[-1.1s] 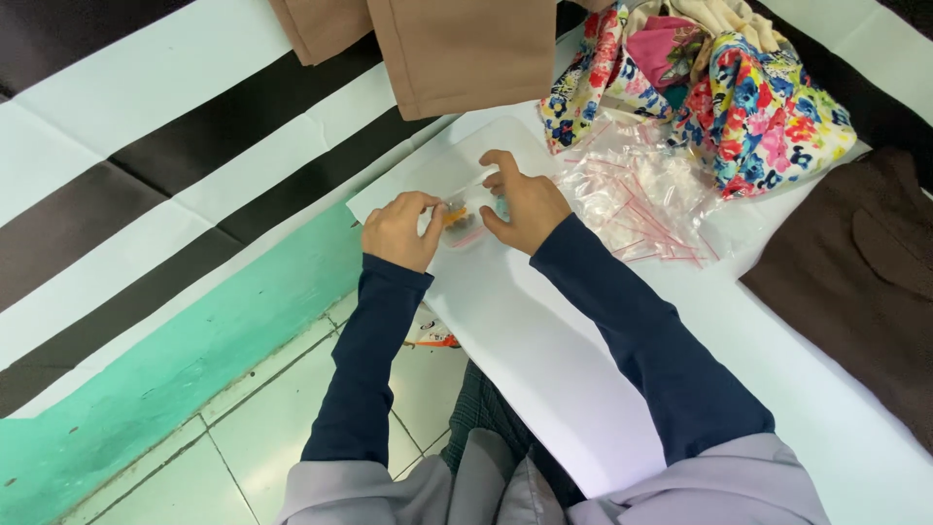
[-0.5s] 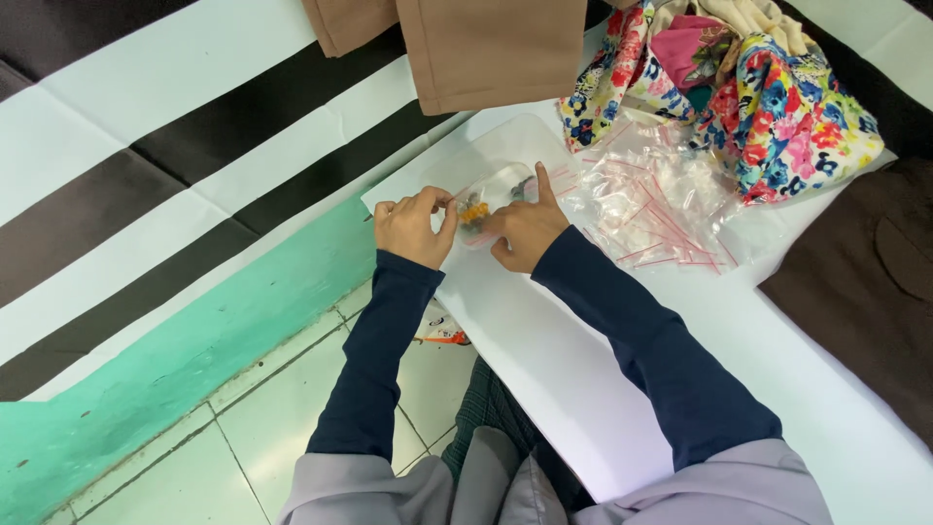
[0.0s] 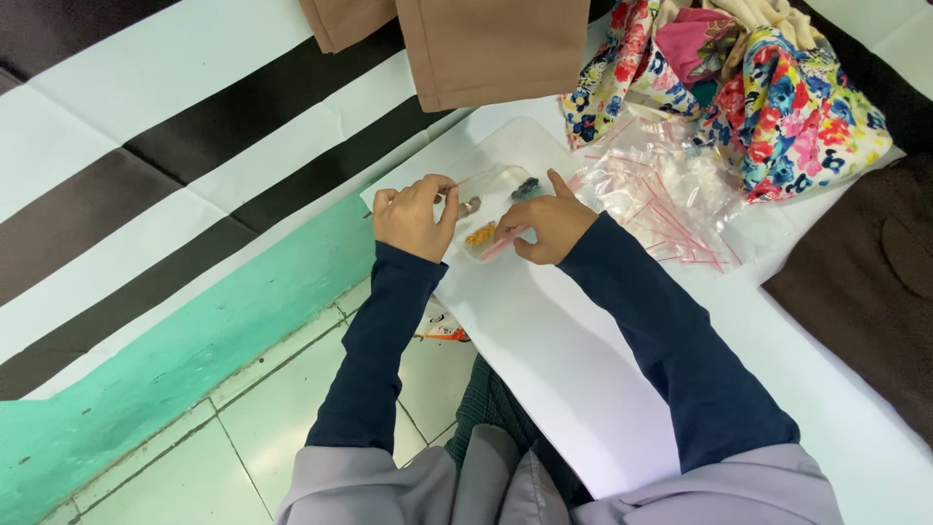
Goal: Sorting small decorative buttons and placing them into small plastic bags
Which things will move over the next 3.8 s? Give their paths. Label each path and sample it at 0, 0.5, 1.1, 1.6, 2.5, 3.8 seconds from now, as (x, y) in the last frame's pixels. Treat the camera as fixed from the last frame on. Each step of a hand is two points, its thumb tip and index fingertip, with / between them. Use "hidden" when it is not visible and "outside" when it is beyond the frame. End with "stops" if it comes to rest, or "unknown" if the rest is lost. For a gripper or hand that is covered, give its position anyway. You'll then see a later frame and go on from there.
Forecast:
small bag of silver-grey buttons: (468, 207) (485, 220) (476, 215) (469, 211) (484, 230) (484, 231)
left hand: (451, 189)/(448, 190) (464, 224)/(463, 219) (483, 229)/(468, 220) (474, 223)/(462, 201) (489, 246)/(492, 234) (537, 291)/(536, 263)
right hand: (516, 242)/(500, 239) (502, 214)/(493, 214) (531, 244)/(505, 213) (533, 247)/(512, 229) (537, 218)/(513, 201) (559, 279)/(551, 265)

